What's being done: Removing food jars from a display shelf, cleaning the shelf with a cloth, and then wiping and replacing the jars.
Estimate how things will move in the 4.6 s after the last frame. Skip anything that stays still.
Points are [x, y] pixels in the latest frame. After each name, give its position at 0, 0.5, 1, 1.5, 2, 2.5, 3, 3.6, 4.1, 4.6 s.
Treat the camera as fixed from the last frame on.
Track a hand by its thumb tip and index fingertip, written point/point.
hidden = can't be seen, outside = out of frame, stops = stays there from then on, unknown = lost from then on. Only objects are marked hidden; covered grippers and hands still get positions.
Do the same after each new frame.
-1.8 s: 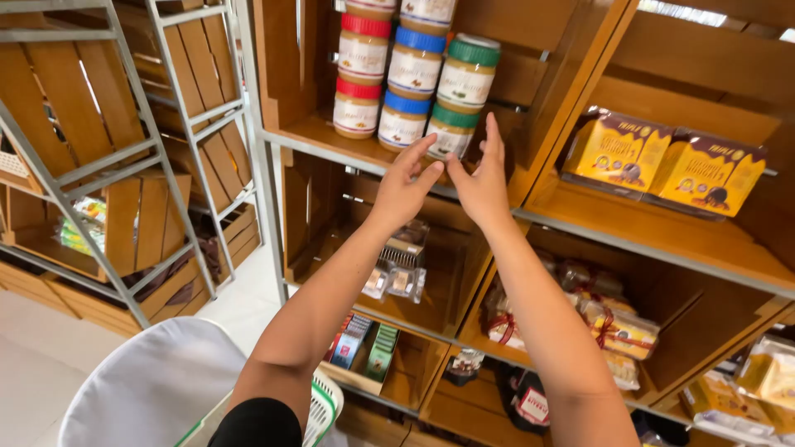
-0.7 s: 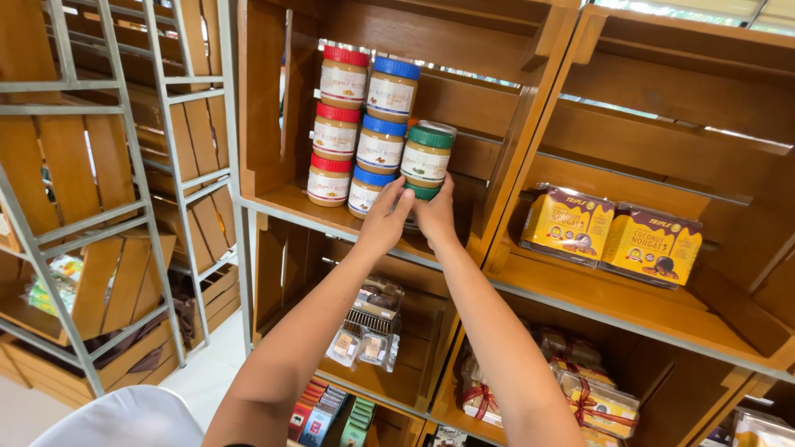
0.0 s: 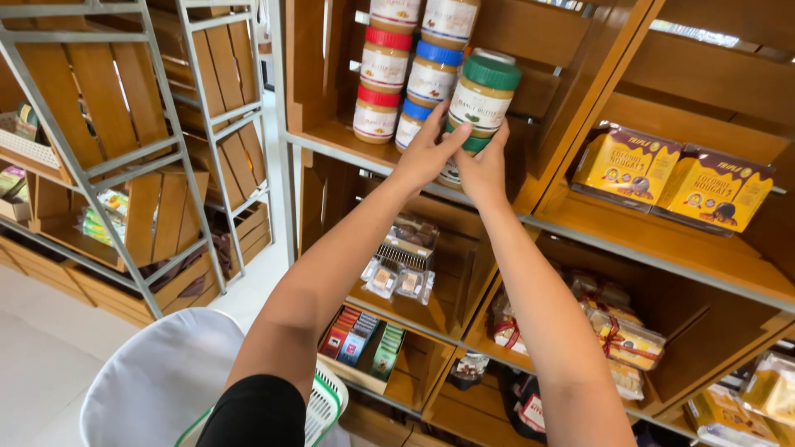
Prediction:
green-lidded peanut butter jar: [482, 94] [407, 175] [321, 335] [236, 371] [202, 370] [225, 358] [264, 360] [273, 382] [225, 363] [225, 363]
green-lidded peanut butter jar: [466, 151] [422, 225] [316, 380] [263, 410] [240, 404] [235, 388] [239, 384] [237, 391] [217, 387] [217, 387]
left hand: [475, 123]/[449, 97] [443, 207]/[412, 124] [354, 360]/[351, 298] [264, 390]/[253, 342] [224, 386]/[209, 356] [238, 373]/[229, 346] [266, 377]/[269, 350] [267, 397]/[276, 371] [243, 354]/[250, 344] [228, 339]/[234, 328]
right hand: [443, 129]/[497, 109] [407, 224]/[458, 178] [301, 366]/[360, 335] [248, 418]/[296, 379] [229, 419]/[269, 384] [230, 406]/[262, 384] [235, 403]/[261, 381] [238, 412]/[254, 397] [256, 390]/[263, 385] [258, 357]/[262, 349]

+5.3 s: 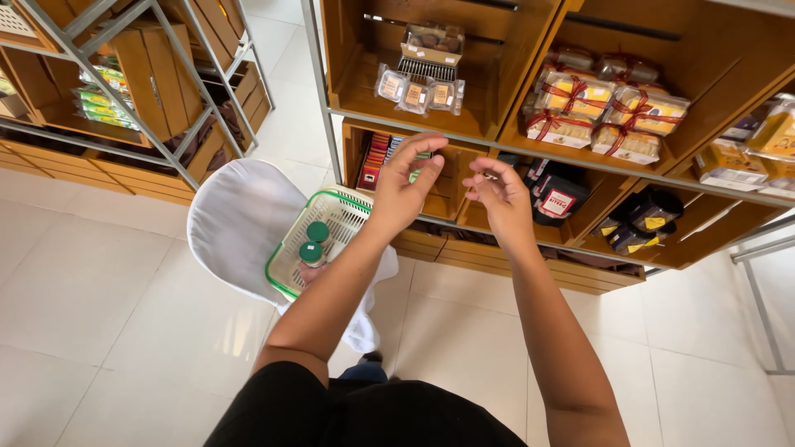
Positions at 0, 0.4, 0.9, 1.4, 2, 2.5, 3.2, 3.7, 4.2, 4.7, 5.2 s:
blue-lidded peanut butter jar: hidden hidden hidden hidden hidden hidden outside outside outside [482, 148] [428, 235]
blue-lidded peanut butter jar: hidden hidden hidden hidden outside outside outside outside outside [435, 126] [387, 229]
left hand: [441, 158]/[447, 141] [457, 103]/[455, 69] outside outside outside outside outside outside outside [463, 145]/[433, 121] [413, 235]/[383, 208]
right hand: [477, 176]/[478, 161] [507, 128]/[523, 96] outside outside outside outside outside outside outside [483, 166]/[504, 138] [422, 241]/[436, 224]

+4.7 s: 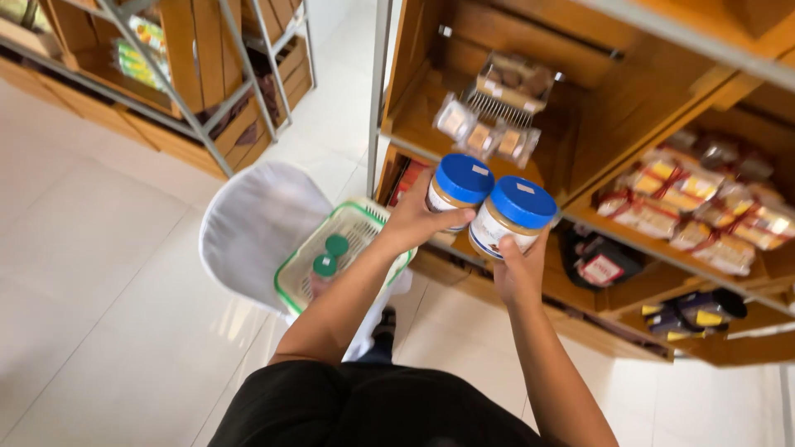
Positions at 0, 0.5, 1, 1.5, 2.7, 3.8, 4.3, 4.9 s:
blue-lidded peanut butter jar: [511, 219] [427, 288] [357, 290] [354, 274] [371, 239] stops
blue-lidded peanut butter jar: [457, 191] [379, 283] [318, 275] [321, 250] [360, 225] stops
left hand: [486, 218]/[459, 169] [408, 294]/[383, 247] [334, 284]/[322, 254] [331, 267]/[326, 231] [363, 238]/[362, 223] [360, 251]/[368, 238] [464, 280]/[474, 271] [528, 206]/[541, 191]
right hand: [507, 238]/[541, 203] [420, 294]/[441, 272] [350, 298]/[385, 272] [344, 273]/[377, 266] [370, 252]/[384, 232] [378, 260]/[385, 249] [475, 285]/[481, 272] [542, 207]/[550, 186]

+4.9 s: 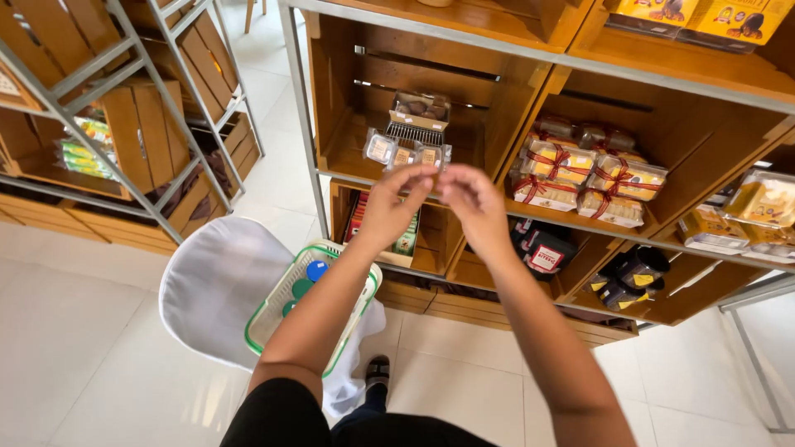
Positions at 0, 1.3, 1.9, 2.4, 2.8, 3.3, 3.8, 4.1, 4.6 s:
blue-lidded peanut butter jar: hidden outside [451, 129] [425, 276] [374, 312] [338, 311] [348, 311] [351, 311] [348, 301]
left hand: [431, 183]/[437, 168] [434, 22]/outside [439, 145]/[423, 124] [417, 280]/[403, 265] [368, 317]/[356, 305] [330, 311]/[326, 302] [336, 309]/[338, 301] [344, 311]/[343, 304] [348, 305]/[344, 302]
right hand: [447, 185]/[448, 167] outside [433, 164]/[475, 120] [411, 298]/[428, 268] [368, 330]/[388, 295] [339, 304]/[351, 302] [355, 305]/[363, 300] [357, 296]/[365, 298] [347, 289]/[353, 297]

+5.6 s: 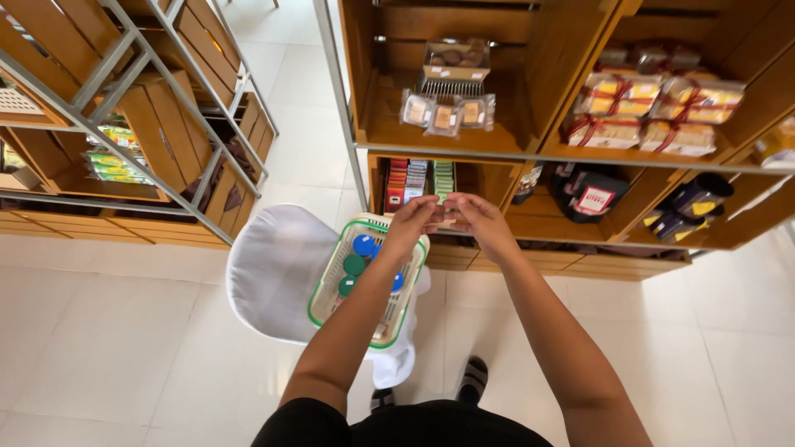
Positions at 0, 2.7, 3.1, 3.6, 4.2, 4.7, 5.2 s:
red-lidded peanut butter jar: hidden hidden outside outside outside outside [612, 155]
red-lidded peanut butter jar: hidden outside outside outside outside outside [564, 132]
left hand: [432, 204]/[436, 197] outside outside outside outside [496, 15]/outside [594, 165]/[555, 124]

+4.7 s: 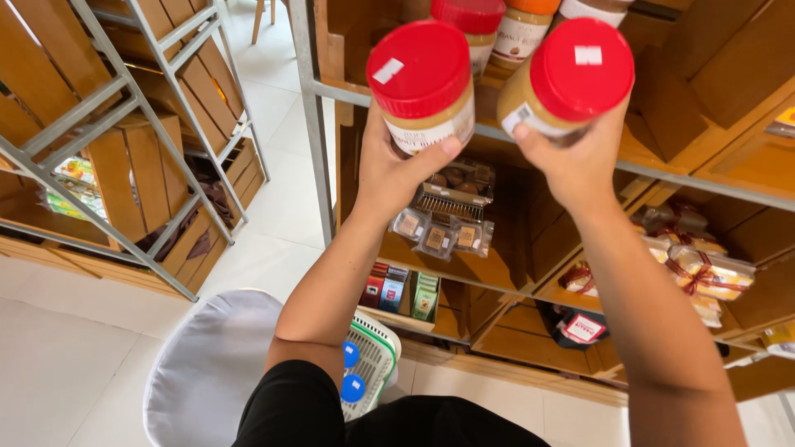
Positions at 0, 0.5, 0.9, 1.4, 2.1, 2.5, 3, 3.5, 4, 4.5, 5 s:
red-lidded peanut butter jar: [565, 84] [561, 317] [557, 442] outside outside [328, 424] [318, 395] [326, 375] [333, 385] [333, 385] hidden
red-lidded peanut butter jar: [424, 92] [513, 310] [490, 426] outside outside [295, 405] [319, 363] [319, 357] [313, 363] stops
left hand: [456, 148]/[421, 77] [545, 366]/[510, 292] outside/[472, 383] outside/[419, 446] outside/[304, 437] [305, 422]/[291, 376] [313, 380]/[319, 345] [314, 371]/[315, 340] [304, 396]/[306, 379] outside/[278, 436] outside
right hand: [516, 125]/[591, 51] [536, 356]/[572, 302] outside/[558, 408] outside outside [304, 423]/[347, 408] [300, 406]/[331, 384] [318, 388]/[338, 361] [313, 396]/[335, 370] [288, 437]/[311, 410] outside/[360, 430]

